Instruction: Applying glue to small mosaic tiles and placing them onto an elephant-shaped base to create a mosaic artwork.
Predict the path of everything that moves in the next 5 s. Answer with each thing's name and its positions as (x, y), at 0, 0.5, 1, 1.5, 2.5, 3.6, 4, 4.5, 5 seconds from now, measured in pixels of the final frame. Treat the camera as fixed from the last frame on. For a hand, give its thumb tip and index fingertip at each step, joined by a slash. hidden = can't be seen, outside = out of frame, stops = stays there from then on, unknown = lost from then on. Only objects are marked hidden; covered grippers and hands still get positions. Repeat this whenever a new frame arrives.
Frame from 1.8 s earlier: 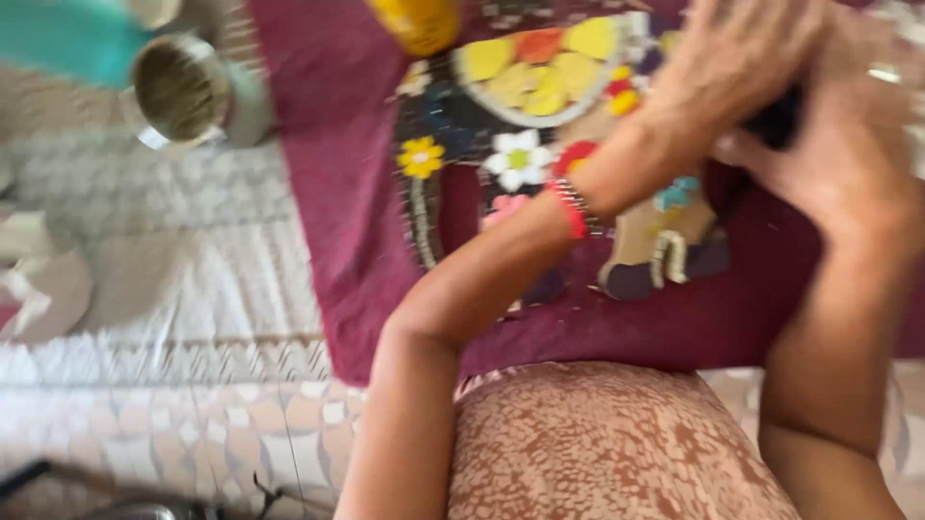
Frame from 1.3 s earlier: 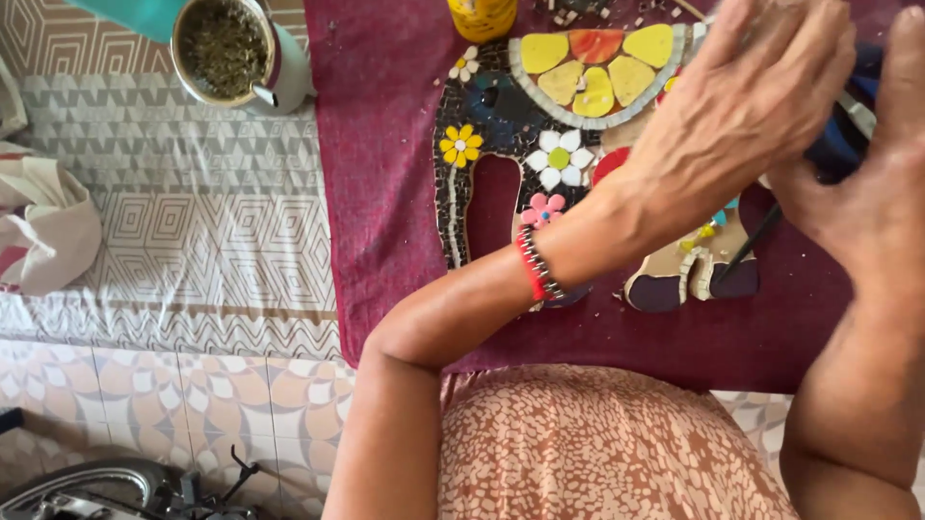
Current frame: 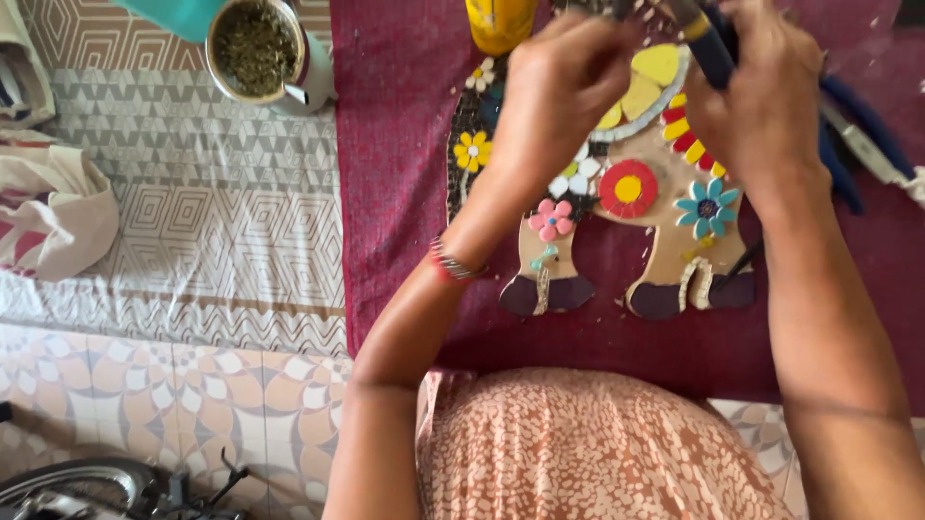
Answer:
tile nippers with blue and yellow handles: (705, 36) (710, 42) (771, 38) (729, 68) (699, 97) (689, 94) (691, 94) (696, 80) (708, 62)
small black mosaic tile: hidden (618, 104) (640, 89) (610, 75) stops
left hand: (630, 71)/(635, 45) (622, 111)/(597, 93) (636, 110)/(641, 84) (601, 87)/(614, 66) (594, 91)/(601, 75) (595, 85)/(608, 71) (593, 81)/(605, 68) (585, 71)/(599, 56) (595, 86)/(615, 70)
right hand: (698, 56)/(712, 44) (621, 109)/(646, 94) (648, 79)/(688, 71) (729, 92)/(767, 57) (712, 114)/(757, 76) (673, 110)/(755, 81) (691, 79)/(759, 92) (657, 108)/(754, 62) (659, 105)/(755, 16)

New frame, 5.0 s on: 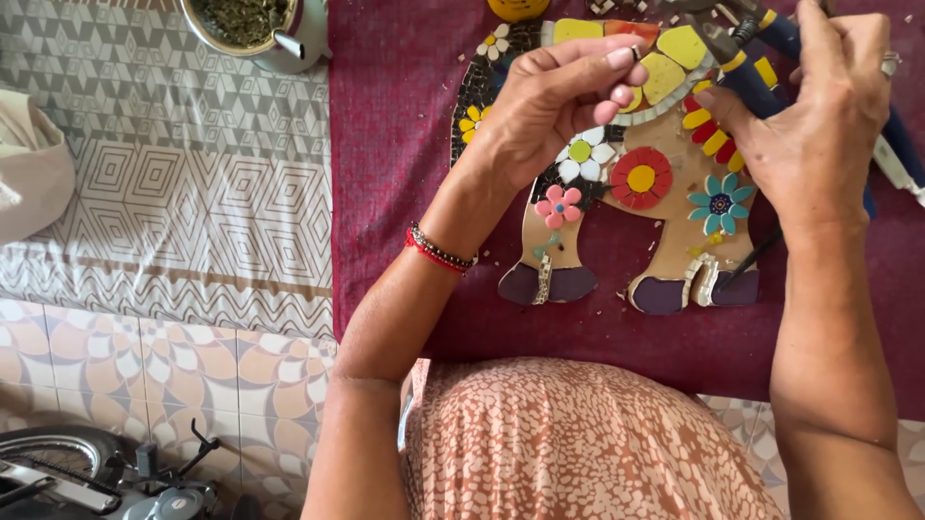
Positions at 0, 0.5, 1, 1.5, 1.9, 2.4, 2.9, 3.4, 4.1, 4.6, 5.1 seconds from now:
tile nippers with blue and yellow handles: (741, 43) (740, 44) (690, 59) (678, 68) stops
small black mosaic tile: (636, 53) (642, 54) (635, 81) (665, 81) (682, 81) (649, 109) (622, 133) (618, 138) (616, 139) (616, 137) hidden
left hand: (624, 62)/(644, 45) (631, 59)/(637, 59) (639, 83)/(623, 84) (654, 95)/(659, 85) (659, 92)/(677, 87) (584, 127)/(624, 63) (585, 150)/(611, 76) (586, 155)/(607, 74) (586, 156)/(610, 82) (600, 147)/(624, 92) (611, 146)/(640, 98)
right hand: (685, 87)/outside (681, 101)/(780, 6) (657, 114)/(742, 17) (660, 95)/(673, 86) (685, 78)/(690, 79) (636, 123)/(637, 134) (623, 128)/(624, 135) (624, 127)/(622, 141) (623, 126)/(619, 140) (623, 126)/(616, 137) (631, 123)/(637, 135)

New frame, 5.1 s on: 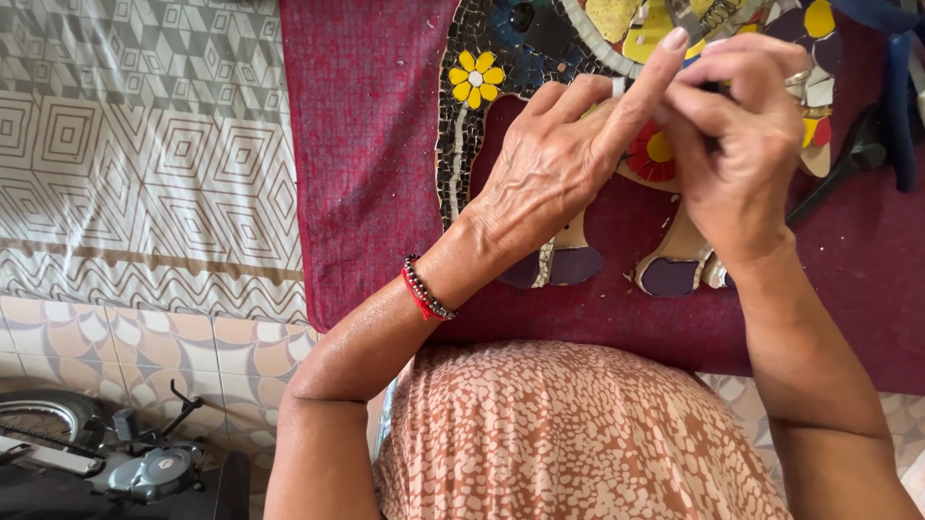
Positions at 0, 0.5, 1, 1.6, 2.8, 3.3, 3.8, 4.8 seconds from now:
tile nippers with blue and yellow handles: (708, 20) (708, 20) (708, 20) (708, 20) (717, 17) (770, 5) (773, 6) hidden
left hand: (623, 110)/(671, 52) (597, 102)/(652, 44) (579, 110)/(643, 37) (593, 107)/(647, 39) (604, 108)/(671, 50) (555, 91)/outside (569, 27)/outside (612, 53)/outside
right hand: (654, 83)/(658, 98) (669, 124)/(642, 111) (671, 120)/(648, 106) (672, 123)/(638, 114) (693, 83)/(707, 52) (765, 35)/(773, 21) (757, 28)/outside outside/(654, 19)

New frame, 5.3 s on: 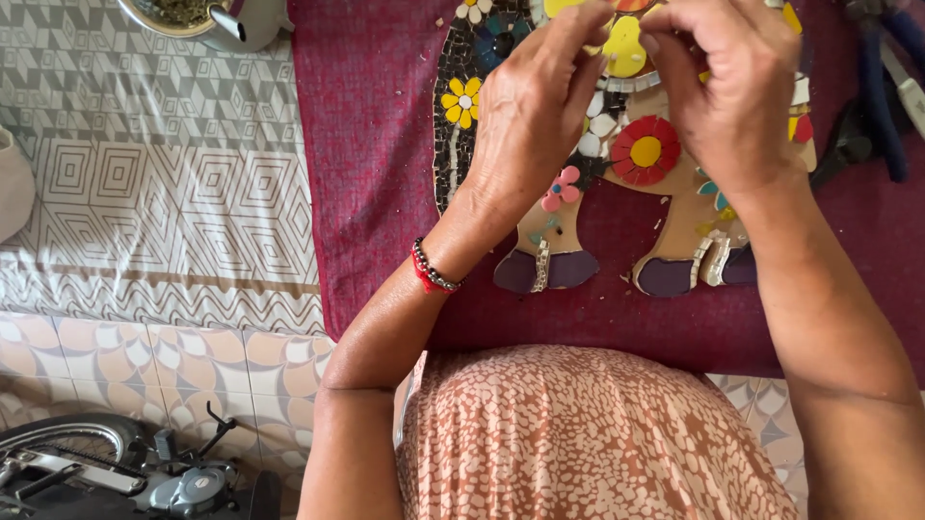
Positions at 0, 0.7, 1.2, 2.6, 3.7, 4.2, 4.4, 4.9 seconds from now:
small black mosaic tile: (640, 29) (634, 64) (630, 75) (625, 121) stops
left hand: (601, 62)/(609, 14) (588, 60)/(598, 12) (617, 78)/(611, 27) (572, 69)/(577, 47) (566, 74)/(579, 61) stops
right hand: (643, 19)/(648, 33) (633, 46)/(642, 56) (622, 63)/(636, 65) (623, 118)/(634, 120) (645, 126)/(629, 122) (627, 132)/(625, 121) (621, 132)/(639, 126) (644, 130)/(632, 129)

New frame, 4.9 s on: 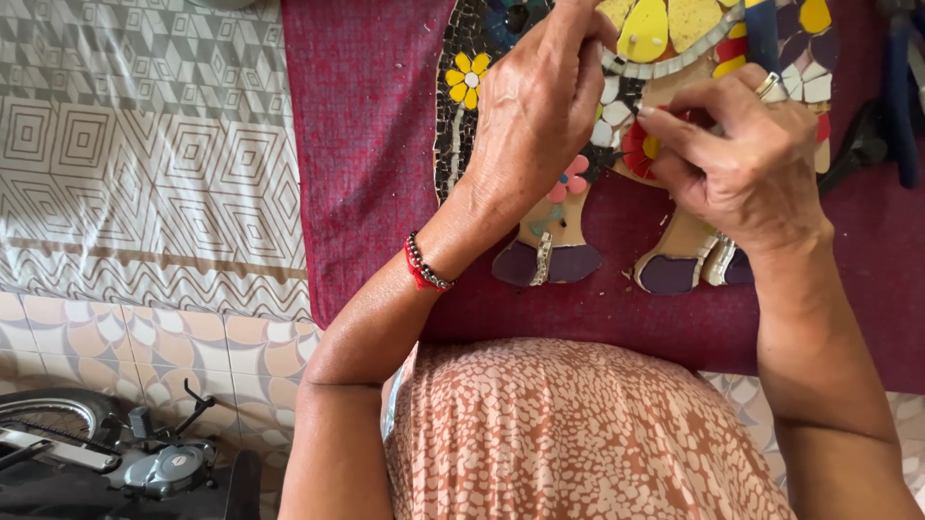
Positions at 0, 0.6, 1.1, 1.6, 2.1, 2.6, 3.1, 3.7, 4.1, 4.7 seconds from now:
left hand: (583, 55)/(602, 35) (583, 55)/(605, 31) (585, 57)/(601, 47) (566, 53)/(594, 36) (583, 60)/outside (594, 52)/outside (605, 40)/outside (641, 76)/(672, 9) (634, 89)/(669, 2) (638, 87)/(686, 10)
right hand: (658, 120)/(645, 118) (637, 102)/(651, 106) (627, 106)/(645, 111) (662, 122)/(642, 118) (653, 106)/(645, 113) (646, 111)/(647, 116) (651, 113)/(641, 116) (672, 66)/(678, 60) (659, 71)/(669, 67) (665, 71)/(670, 77)

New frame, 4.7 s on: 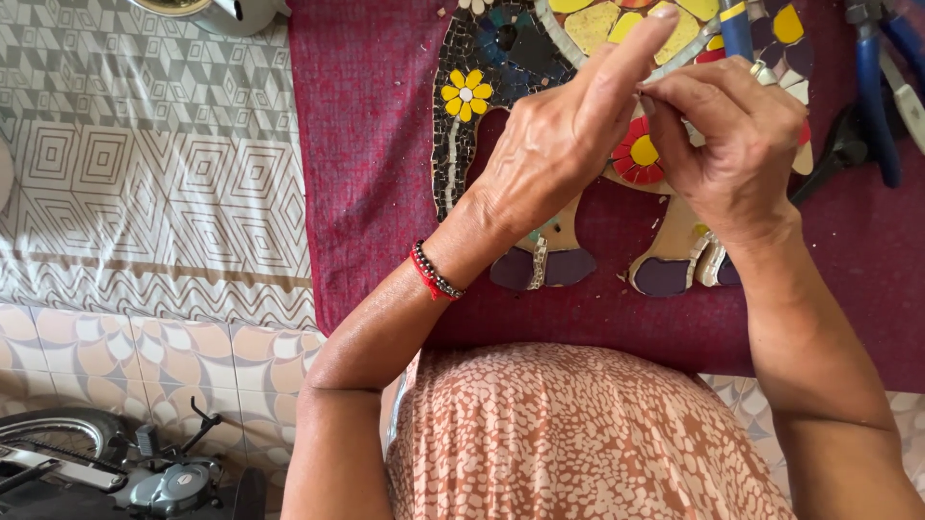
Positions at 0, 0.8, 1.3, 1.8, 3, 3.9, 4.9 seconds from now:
small black mosaic tile: (639, 91) (622, 111) (625, 107) (621, 113) stops
left hand: (620, 96)/(657, 23) (550, 75)/(602, 14) (556, 83)/(608, 21) (578, 104)/(632, 25) (572, 98)/(595, 16) (541, 83)/outside (587, 76)/outside
right hand: (643, 80)/(649, 86) (624, 104)/(631, 106) (629, 102)/(628, 101) (630, 120)/(631, 121) (630, 114)/(634, 120) (624, 117)/(625, 116) (674, 109)/(631, 106)

